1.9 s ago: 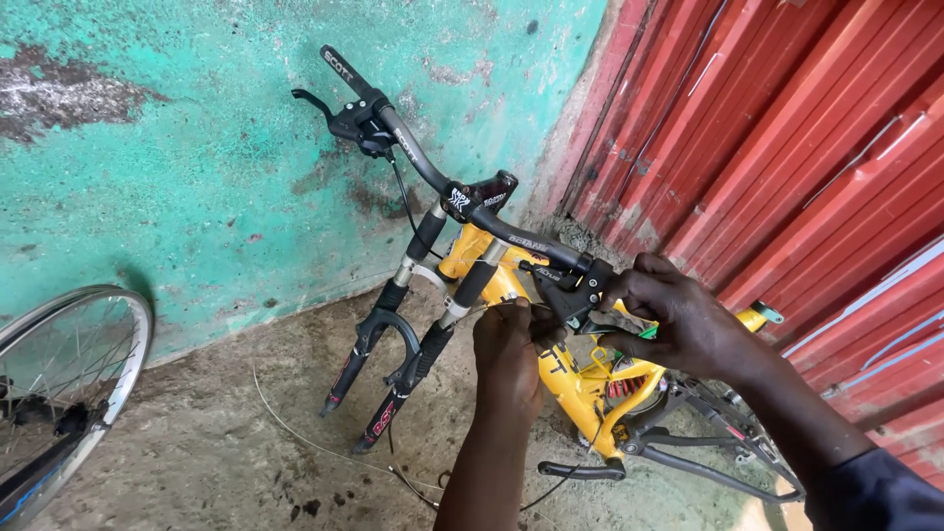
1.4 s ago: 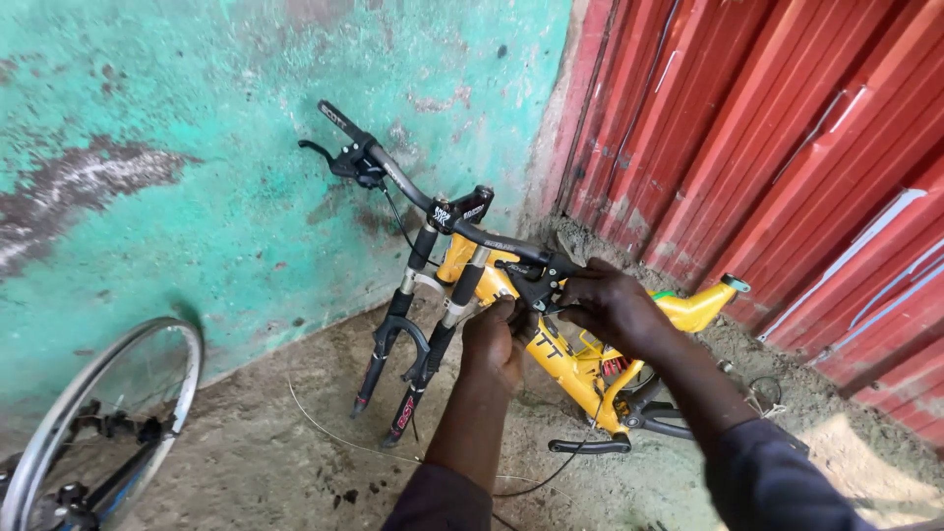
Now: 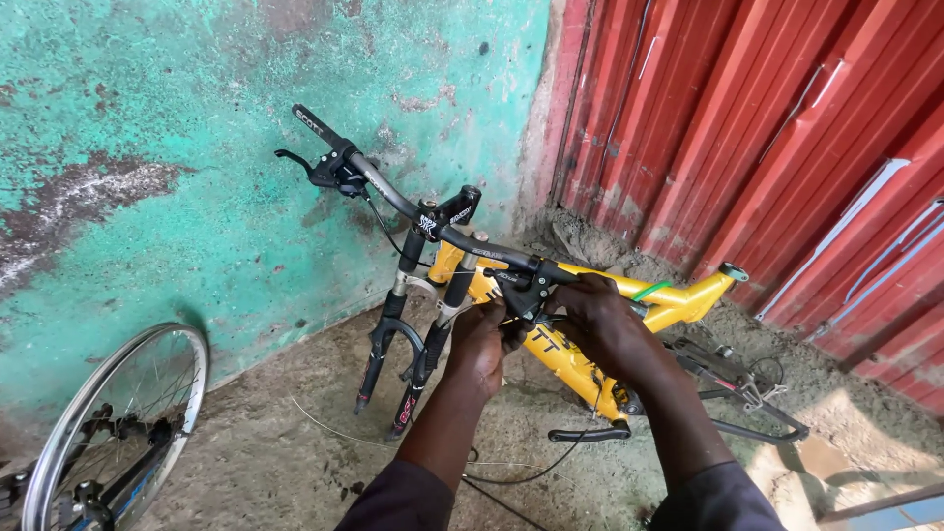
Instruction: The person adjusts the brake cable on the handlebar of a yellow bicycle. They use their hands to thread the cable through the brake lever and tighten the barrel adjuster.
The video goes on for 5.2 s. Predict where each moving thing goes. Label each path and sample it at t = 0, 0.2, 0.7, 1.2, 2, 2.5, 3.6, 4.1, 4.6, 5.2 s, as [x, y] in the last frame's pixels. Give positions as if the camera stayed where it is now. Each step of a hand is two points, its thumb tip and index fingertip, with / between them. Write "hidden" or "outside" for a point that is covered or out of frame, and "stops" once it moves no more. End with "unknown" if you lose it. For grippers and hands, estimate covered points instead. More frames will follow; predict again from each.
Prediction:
black brake cable with metal end: [504, 322] [505, 319] [511, 322] [508, 319] [498, 312] [506, 319] [493, 318] [482, 310] [487, 314] [523, 268]
left hand: [499, 300]/[505, 306] [495, 299]/[502, 304] [495, 301]/[505, 308] [507, 310]/[508, 310] [492, 302]/[496, 309] [490, 309]/[520, 325] [497, 324]/[496, 320] [578, 306]/[583, 295] [603, 297]/[610, 281] [524, 264]/[521, 258]
right hand: [559, 330]/[558, 319] [563, 327]/[558, 316] [560, 330]/[555, 317] [562, 330]/[556, 319] [565, 329]/[559, 320] [566, 327]/[561, 317] [574, 325]/[574, 298] [585, 317]/[608, 257] [597, 309]/[618, 248] [573, 324]/[612, 257]

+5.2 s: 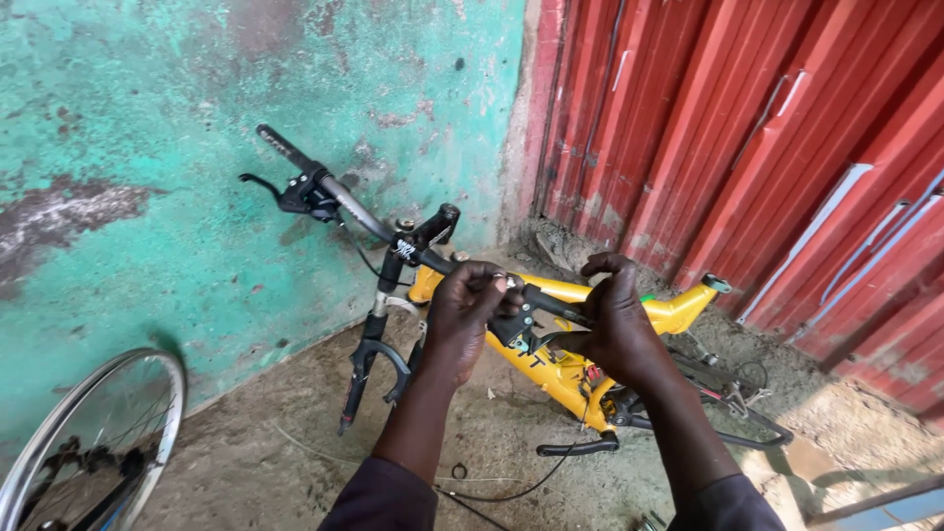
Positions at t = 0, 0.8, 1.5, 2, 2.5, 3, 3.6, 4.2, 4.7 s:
black brake cable with metal end: [501, 286] [481, 309] [483, 313] stops
left hand: [502, 282]/[499, 276] [485, 311]/[484, 299] [489, 316]/[485, 302] [487, 309]/[485, 302] [486, 310]/[488, 300] [493, 312]/[489, 320] stops
right hand: [554, 341]/[590, 272] [557, 342]/[586, 277] [554, 348]/[577, 281] [552, 352]/[562, 302] [555, 353]/[563, 305] [553, 356]/[562, 306] stops

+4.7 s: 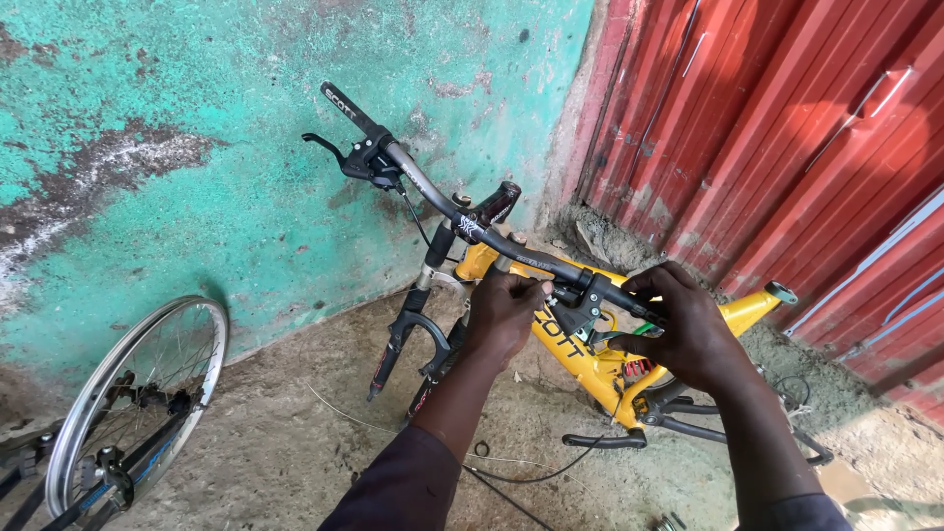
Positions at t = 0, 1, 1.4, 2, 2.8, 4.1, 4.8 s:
black brake cable with metal end: [546, 289] [548, 287] [545, 294] [552, 290] [511, 317] [504, 322] [499, 330]
black brake lever and shifter unit: [577, 310] [577, 310] [577, 312] [581, 313] [573, 312] [608, 309] [606, 318]
left hand: [549, 287]/[541, 296] [552, 288]/[542, 304] [549, 291]/[545, 311] [555, 285]/[543, 303] [502, 310]/[511, 309] [606, 348]/[589, 330] [601, 353]/[588, 323]

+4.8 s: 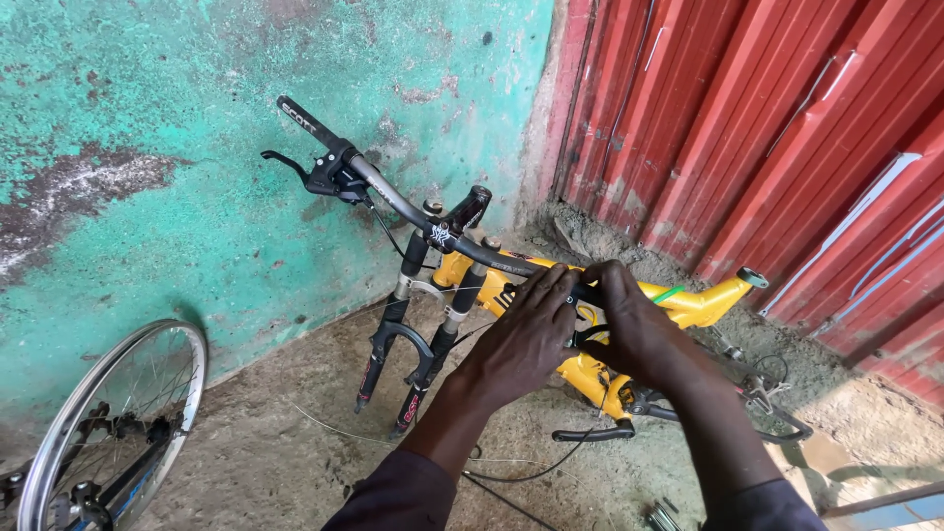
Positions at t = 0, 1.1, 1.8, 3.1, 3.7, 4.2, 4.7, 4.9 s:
black brake lever and shifter unit: [575, 313] [543, 308] stops
left hand: [573, 348]/[558, 319] [495, 321]/[505, 320] [502, 342]/[511, 334] [500, 340]/[510, 327] [502, 339]/[511, 324] [497, 341]/[504, 333] [500, 342]/[498, 332] [496, 341]/[493, 335]
right hand: [577, 345]/[589, 287] [575, 327]/[561, 285] [585, 325]/[566, 279] [588, 323]/[570, 284] [572, 332]/[568, 282] stops

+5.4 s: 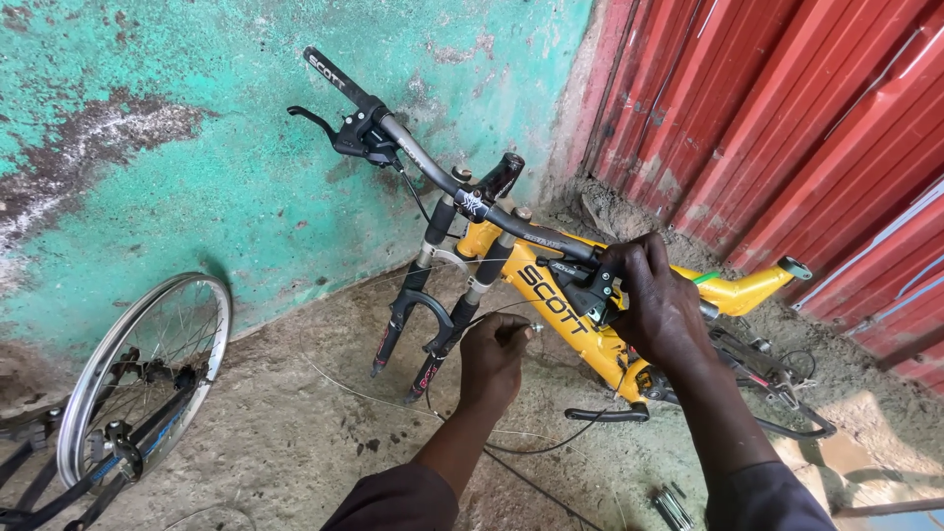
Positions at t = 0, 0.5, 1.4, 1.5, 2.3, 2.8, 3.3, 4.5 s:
left hand: [529, 328]/[529, 324] [512, 329]/[515, 325] [497, 316]/[494, 290] [496, 317]/[497, 310] [499, 296]/[495, 291] [497, 288]/[497, 284] [510, 294]/[511, 289] [511, 311]/[506, 301]

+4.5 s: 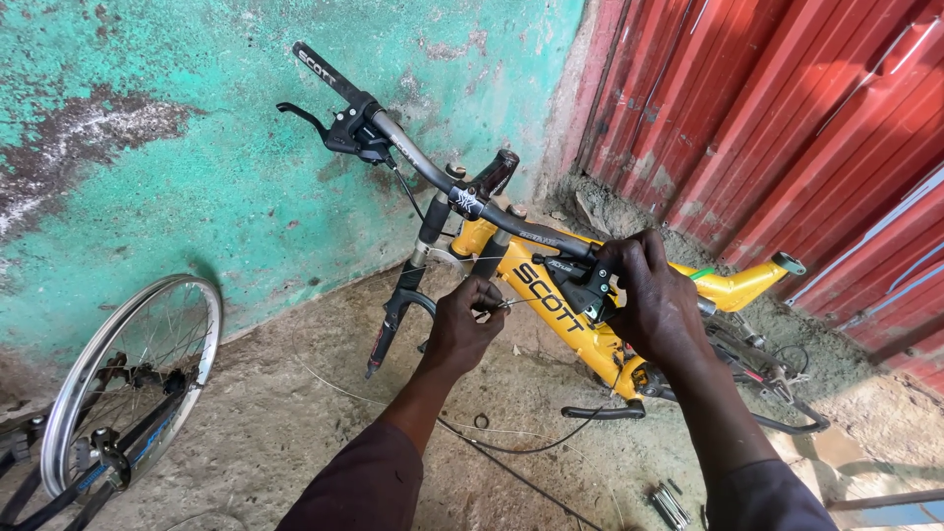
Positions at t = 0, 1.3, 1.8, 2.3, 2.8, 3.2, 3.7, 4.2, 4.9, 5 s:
black brake cable with metal end: [504, 304] [506, 305] [509, 305] [514, 309] [513, 308] [512, 307] [512, 304] [522, 299] [540, 275] [541, 275]
left hand: [504, 312]/[499, 301] [502, 314]/[510, 302] [504, 316]/[512, 301] [510, 318]/[519, 307] [510, 317]/[517, 305] [508, 314]/[517, 303] [504, 308]/[514, 294] [519, 304]/[527, 291] [533, 274]/[540, 266] [535, 275]/[540, 267]

